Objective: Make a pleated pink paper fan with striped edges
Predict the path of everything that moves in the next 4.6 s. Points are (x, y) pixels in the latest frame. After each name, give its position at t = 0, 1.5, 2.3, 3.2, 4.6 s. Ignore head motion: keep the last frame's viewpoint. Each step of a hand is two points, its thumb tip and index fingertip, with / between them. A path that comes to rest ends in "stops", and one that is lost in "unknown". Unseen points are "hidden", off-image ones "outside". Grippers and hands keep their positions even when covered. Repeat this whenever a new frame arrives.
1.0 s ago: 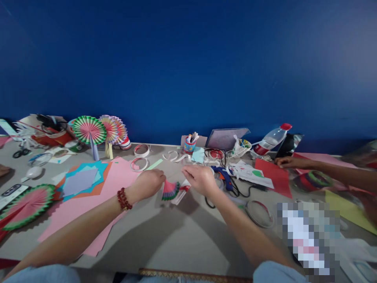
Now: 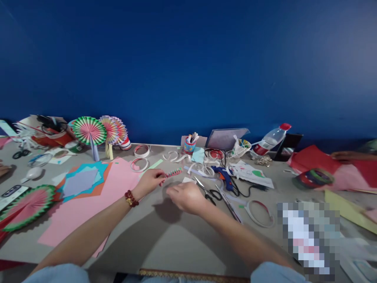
pleated pink paper fan with striped edges: (170, 175) (163, 188) (167, 197) (169, 205) (169, 214)
white card wound with red thread: (187, 184) (182, 199) hidden (184, 210) (185, 215)
left hand: (165, 177)/(164, 182) (169, 190)/(169, 191) (175, 198)/(175, 201) (165, 209)/(169, 213) (173, 201)/(171, 205)
right hand: (173, 196)/(172, 196) (185, 195)/(188, 202) (180, 203)/(180, 204) (180, 201)/(182, 203) (178, 208)/(181, 213)

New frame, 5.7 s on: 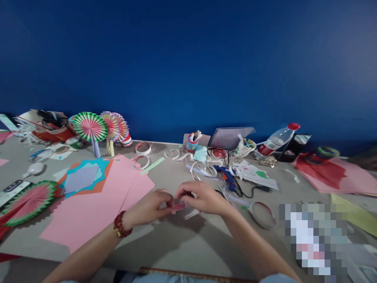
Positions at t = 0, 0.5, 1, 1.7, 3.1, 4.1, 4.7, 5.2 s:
pleated pink paper fan with striped edges: (177, 207) (169, 218) (172, 208) (172, 204) (171, 197) (170, 204) (170, 205) (171, 208)
white card wound with red thread: (190, 210) (189, 211) (189, 206) (189, 200) (193, 191) stops
left hand: (177, 209)/(171, 212) (179, 202)/(176, 209) (177, 196)/(176, 197) (175, 193)/(179, 195) (168, 190)/(166, 190) (173, 193)/(172, 195) (176, 197)/(174, 199) (176, 198)/(174, 201)
right hand: (185, 198)/(178, 201) (184, 202)/(182, 202) (180, 202)/(177, 204) (183, 195)/(180, 195) (184, 199)/(181, 201) (183, 200)/(179, 202) (181, 201)/(179, 203) (177, 194)/(177, 193)

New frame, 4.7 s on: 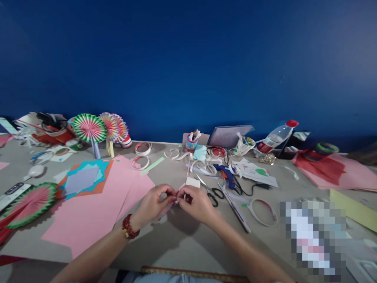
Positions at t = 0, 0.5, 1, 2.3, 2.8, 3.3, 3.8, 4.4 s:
pleated pink paper fan with striped edges: (170, 204) (171, 207) (173, 200) (174, 197) (174, 202) (172, 201) (175, 202) (175, 201)
right hand: (181, 200)/(179, 202) (177, 193)/(176, 192) (179, 197)/(173, 191) (180, 195)/(179, 197) (179, 194)/(179, 197) stops

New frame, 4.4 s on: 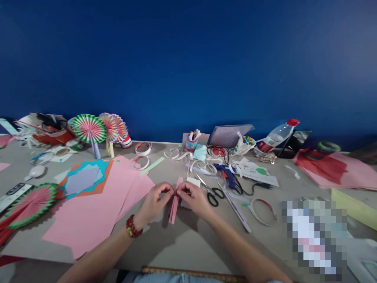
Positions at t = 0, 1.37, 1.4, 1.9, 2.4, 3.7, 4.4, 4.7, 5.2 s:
pleated pink paper fan with striped edges: (176, 200) (175, 201) (175, 201) (174, 202) (173, 205) (173, 203) (173, 206) (173, 197) (171, 192)
left hand: (172, 190)/(172, 195) (171, 193)/(171, 197) (171, 192)/(171, 197) (172, 193)/(172, 197) (168, 196)/(172, 200) (161, 199)/(161, 205) (175, 195)/(171, 198) (172, 190)/(171, 192) (171, 185)/(170, 187)
right hand: (178, 191)/(179, 194) (180, 195)/(179, 197) (180, 195)/(179, 197) (179, 194)/(179, 198) (180, 198)/(176, 197) (191, 199)/(184, 198) (180, 190)/(179, 190) (208, 192)/(210, 192) (221, 205)/(221, 202)

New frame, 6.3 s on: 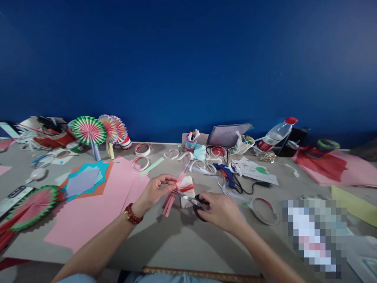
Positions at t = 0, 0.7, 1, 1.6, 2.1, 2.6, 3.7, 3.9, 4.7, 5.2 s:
pleated pink paper fan with striped edges: (173, 197) (174, 207) (174, 211) (176, 210) (176, 208) (177, 203) (171, 181) (175, 179) (187, 185) (186, 197)
white card wound with red thread: (187, 191) (187, 191) (187, 191) (187, 191) (187, 191) (187, 191) (187, 191) (187, 191) (200, 173) (197, 172)
black-handled scissors: (196, 202) (195, 208) (196, 212) (191, 208) (190, 205) (198, 201) (216, 204) (215, 200) (220, 207) (220, 207)
left hand: (176, 185)/(177, 181) (178, 191)/(178, 189) (179, 193)/(179, 190) (182, 195)/(181, 190) (182, 193)/(181, 189) (179, 186)/(178, 185) (186, 178)/(189, 167) (173, 191)/(177, 168) (188, 200)/(178, 171) (183, 195)/(183, 192)
right hand: (200, 209)/(203, 206) (200, 219)/(204, 213) (198, 225)/(205, 216) (199, 215)/(195, 218) (194, 210)/(193, 214) (193, 207)/(199, 206) (222, 212)/(224, 212) (214, 207)/(214, 205) (190, 188)/(189, 183) (191, 190)/(190, 187)

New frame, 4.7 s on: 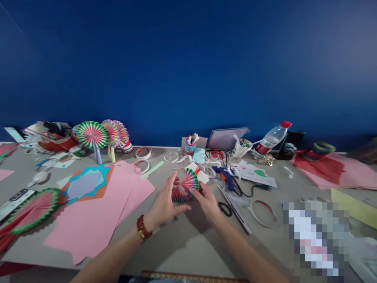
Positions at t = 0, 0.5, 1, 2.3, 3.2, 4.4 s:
pleated pink paper fan with striped edges: (186, 186) (185, 198) (187, 196) (181, 190) (171, 196) (173, 199)
left hand: (187, 201)/(178, 173) (182, 196)/(182, 194) (182, 196)/(181, 191) (178, 192)/(176, 192) (166, 195)/(157, 177) (169, 199)/(164, 183)
right hand: (189, 189)/(188, 185) (190, 192)/(189, 189) (191, 191)/(190, 187) (188, 197)/(189, 191) (221, 191)/(217, 188) (223, 164)/(221, 165)

